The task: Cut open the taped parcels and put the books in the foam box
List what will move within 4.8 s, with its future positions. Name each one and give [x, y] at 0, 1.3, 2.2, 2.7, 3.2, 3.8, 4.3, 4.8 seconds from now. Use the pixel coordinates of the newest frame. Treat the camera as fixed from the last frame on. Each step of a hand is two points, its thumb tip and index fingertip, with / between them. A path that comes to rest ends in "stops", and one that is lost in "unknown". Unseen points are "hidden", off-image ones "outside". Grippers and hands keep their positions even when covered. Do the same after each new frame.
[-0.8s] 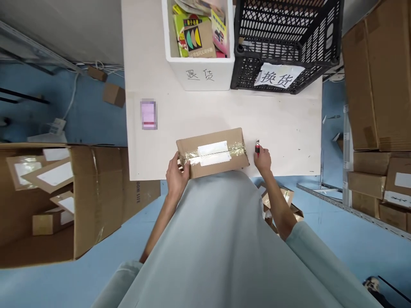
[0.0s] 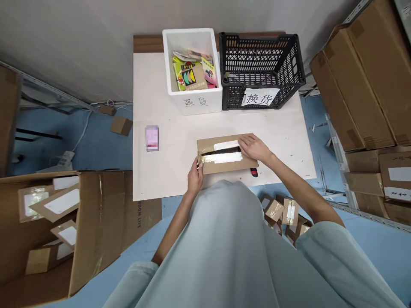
blue and white paperback book: hidden [227, 156] [227, 156] [227, 156] [229, 154] [233, 150] [272, 132] [262, 158]
white foam wrapping sheet: hidden [223, 156] [223, 156] [223, 156] [223, 156] [227, 151] [244, 131] [235, 154]
left hand: [201, 163]/[199, 156] [214, 178]/[223, 168] [221, 176]/[224, 153] [217, 138]/[218, 133] [218, 138]/[219, 133] [218, 137]/[219, 134] [227, 132]/[223, 120] [219, 145]/[226, 136]
right hand: [240, 146]/[235, 142] [239, 137]/[239, 136] [239, 137]/[238, 136] [241, 146]/[240, 145] unknown

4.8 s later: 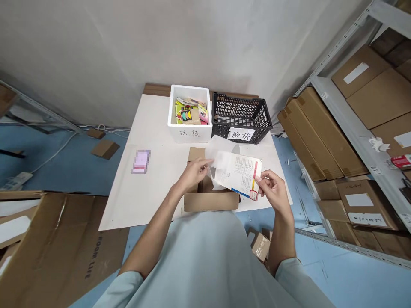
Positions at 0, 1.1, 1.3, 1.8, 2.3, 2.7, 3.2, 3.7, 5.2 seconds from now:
blue and white paperback book: [238, 174] [246, 168] [259, 150] [227, 163] [234, 167] [234, 162] [239, 154] [217, 157] [222, 162]
white foam wrapping sheet: [218, 169] [216, 149] [217, 151] [215, 172] [213, 172] [217, 174] [215, 178] stops
left hand: [207, 168]/[213, 160] [200, 187]/[205, 185] [199, 189]/[204, 187] [192, 185]/[198, 180] [202, 175]/[203, 160] [206, 173]/[204, 155] [210, 164]/[206, 158] [211, 161]/[207, 157] [223, 181]/[223, 176]
right hand: [254, 178]/[259, 181] [264, 169]/[270, 173] [272, 159]/[275, 163] [234, 170]/[237, 174] [248, 174]/[249, 177] [245, 172]/[246, 176] [253, 169]/[255, 172] [235, 175]/[234, 178] [219, 169]/[219, 167]

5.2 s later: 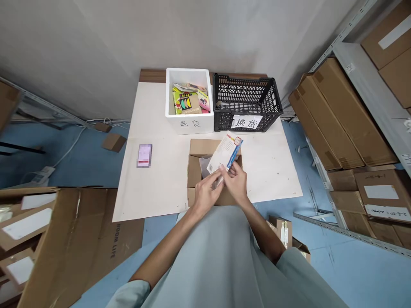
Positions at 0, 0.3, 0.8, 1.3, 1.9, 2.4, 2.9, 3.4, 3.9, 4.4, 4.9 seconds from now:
taped cardboard box with white label: [209, 171] [209, 171] [209, 171] [209, 171] [209, 171] [209, 171] [209, 171] [209, 171] [215, 173] [215, 173] [279, 210]
blue and white paperback book: [225, 156] [221, 161] [215, 157] [222, 162] [218, 160] [219, 177] [206, 160] [189, 89] stops
white foam wrapping sheet: [205, 166] [205, 166] [205, 166] [205, 166] [205, 166] [205, 166] [205, 166] [205, 166] [205, 166] [219, 172] [284, 216]
left hand: [225, 178]/[226, 172] [205, 167]/[204, 160] [206, 167]/[205, 163] [210, 167]/[206, 158] [203, 170]/[200, 167] [194, 173]/[194, 172] [188, 160]/[188, 155] [156, 133]/[154, 128] [189, 177]/[187, 176] [187, 178]/[187, 174] [246, 203]/[246, 194]
right hand: [220, 166]/[222, 162] [234, 163]/[228, 157] [229, 162]/[229, 152] [228, 163]/[223, 162] [231, 166]/[224, 162] [227, 176]/[225, 168] [215, 155]/[210, 158] [237, 130]/[236, 130] [243, 181]/[240, 178] [245, 191]/[245, 182] [304, 258]/[299, 241]

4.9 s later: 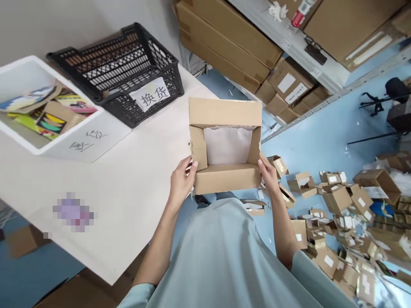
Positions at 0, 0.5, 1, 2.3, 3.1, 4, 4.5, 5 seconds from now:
taped cardboard box with white label: [225, 145] [253, 157] [260, 169] stops
white foam wrapping sheet: [228, 145] [271, 149] [279, 158] hidden hidden hidden hidden hidden
slim taped parcel with white labels: outside outside outside outside outside outside outside [89, 269]
left hand: [196, 161]/[196, 156] [243, 148]/[242, 147] [261, 153]/[259, 152] outside/[108, 292] outside outside outside outside
right hand: [258, 160]/[254, 154] [295, 167]/[285, 167] [298, 163]/[291, 164] [96, 277]/[107, 259] outside outside outside outside

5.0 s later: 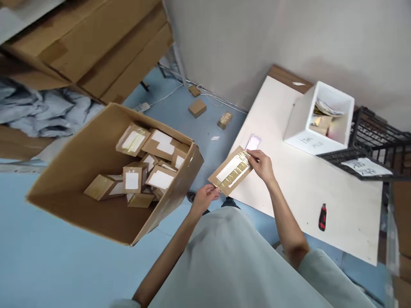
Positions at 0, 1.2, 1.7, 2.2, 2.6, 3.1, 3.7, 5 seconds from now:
slim taped parcel with white labels: [231, 171] [321, 195] stops
small taped parcel with white labels: [133, 139] [133, 139] [133, 139] [131, 140] [113, 161] [182, 170] [284, 183] [302, 183]
left hand: [222, 187]/[217, 188] [158, 194]/[164, 193] [128, 180]/[131, 181] [131, 153]/[127, 152] [104, 187]/[109, 183] [167, 200]/[172, 195] [288, 201]/[285, 201] [129, 195]/[132, 191]
right hand: [247, 156]/[243, 153] [177, 168]/[175, 165] [146, 155]/[147, 152] [138, 137]/[145, 127] [111, 143]/[114, 134] [190, 152]/[186, 146] [293, 170]/[290, 167] [156, 173]/[156, 174]

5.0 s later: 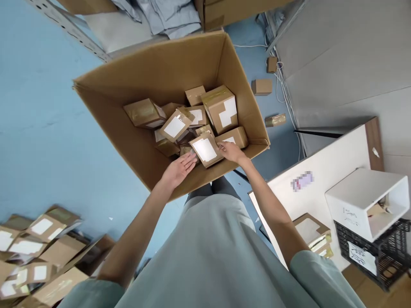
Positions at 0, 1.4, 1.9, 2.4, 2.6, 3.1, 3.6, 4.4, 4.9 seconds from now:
larger taped cardboard parcel: [220, 109] [212, 110] [213, 111] [336, 196] [317, 212] [311, 233] [318, 232] [335, 241] [332, 238]
right hand: [218, 149]/[216, 148] [218, 108]/[225, 103] [254, 122]/[253, 104] [405, 246]/[385, 218] [359, 246]/[349, 230] [324, 264]/[323, 249] [327, 259]/[322, 248] [343, 262]/[339, 251] [339, 261]/[341, 248]

